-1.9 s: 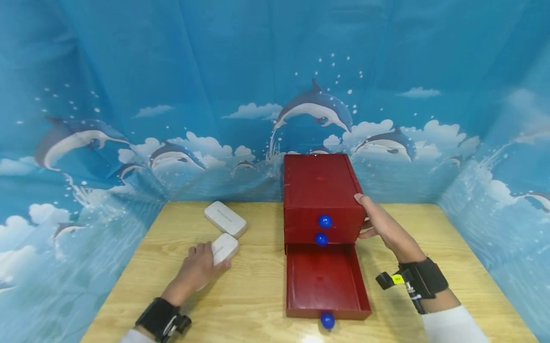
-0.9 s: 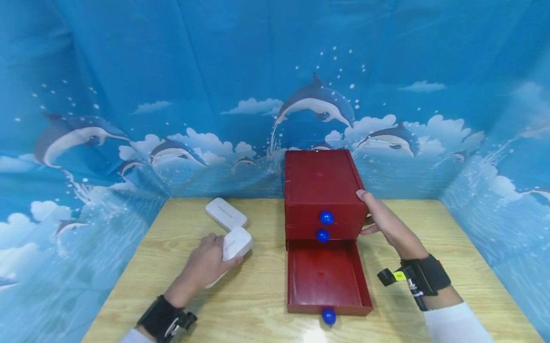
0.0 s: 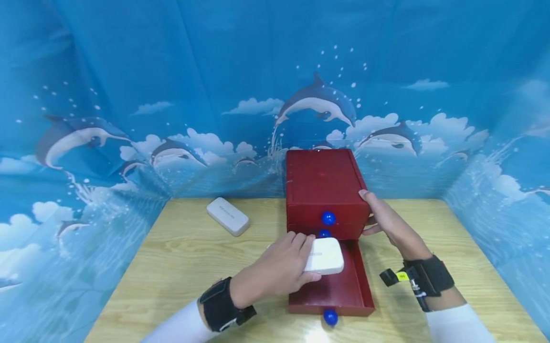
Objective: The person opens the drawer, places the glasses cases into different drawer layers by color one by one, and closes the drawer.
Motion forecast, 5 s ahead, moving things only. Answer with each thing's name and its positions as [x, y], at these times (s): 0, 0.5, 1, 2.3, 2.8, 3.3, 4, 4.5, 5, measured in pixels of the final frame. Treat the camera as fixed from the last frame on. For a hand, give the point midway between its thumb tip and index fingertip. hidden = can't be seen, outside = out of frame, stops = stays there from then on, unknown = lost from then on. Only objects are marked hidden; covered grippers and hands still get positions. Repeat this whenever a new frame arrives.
white glasses case: [310, 257] [332, 266] [325, 262] [323, 256] stops
white glasses case: [228, 215] [228, 215] [228, 215] [228, 215] [228, 215] [228, 215] [228, 216] [230, 222] [235, 237]
left hand: [316, 256] [340, 268] [331, 262] [301, 261] [250, 227] [236, 221] [240, 225] [246, 223] [250, 234]

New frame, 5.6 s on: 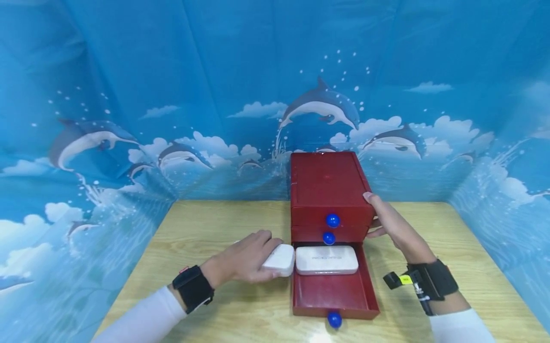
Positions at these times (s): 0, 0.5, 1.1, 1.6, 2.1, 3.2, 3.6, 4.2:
white glasses case: [265, 259] [302, 265] [335, 269] [334, 285] [330, 290] stops
left hand: [279, 258] [314, 267] [349, 270] [345, 289] [338, 301] [345, 293] [343, 330] [326, 338]

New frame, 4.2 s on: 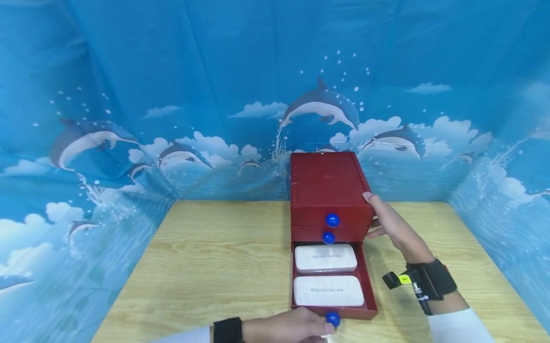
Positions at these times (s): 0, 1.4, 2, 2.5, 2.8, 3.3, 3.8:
white glasses case: [326, 257] [326, 245] [325, 245] [324, 242] hidden hidden hidden
white glasses case: [328, 291] [327, 265] [327, 266] [325, 260] [325, 251] [324, 244] hidden
red drawer with blue knob: [332, 279] [331, 256] [330, 255] [329, 251] [329, 245] stops
left hand: [326, 337] [338, 297] [337, 297] [336, 289] [335, 278] [333, 262] [332, 257]

